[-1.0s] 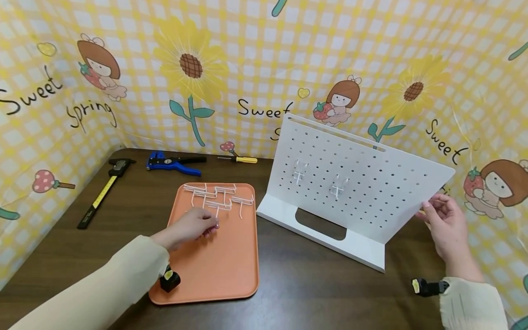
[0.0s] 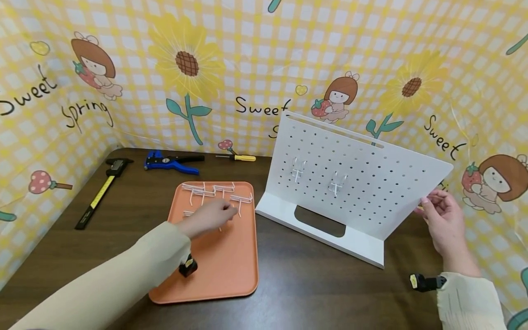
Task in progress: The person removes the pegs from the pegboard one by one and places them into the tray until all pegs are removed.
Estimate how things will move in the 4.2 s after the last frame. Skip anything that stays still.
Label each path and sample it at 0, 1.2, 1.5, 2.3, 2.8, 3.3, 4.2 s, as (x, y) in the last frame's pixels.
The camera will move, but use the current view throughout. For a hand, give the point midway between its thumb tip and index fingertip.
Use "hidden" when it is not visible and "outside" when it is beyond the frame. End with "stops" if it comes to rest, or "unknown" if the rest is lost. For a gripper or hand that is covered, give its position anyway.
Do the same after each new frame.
white metal peg hook: (298, 169) (299, 168) (298, 167) (250, 171) (239, 204) (242, 226) (244, 224)
left hand: (225, 213) (295, 180) (294, 180) (244, 186) (225, 218) (223, 230) (226, 227)

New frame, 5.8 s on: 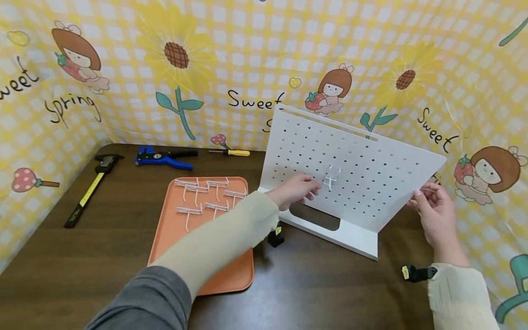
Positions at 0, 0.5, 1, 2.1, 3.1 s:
white metal peg hook: (332, 179) (332, 178) (316, 175) (215, 180) (181, 228)
left hand: (310, 187) (323, 187) (306, 188) (204, 190) (167, 239)

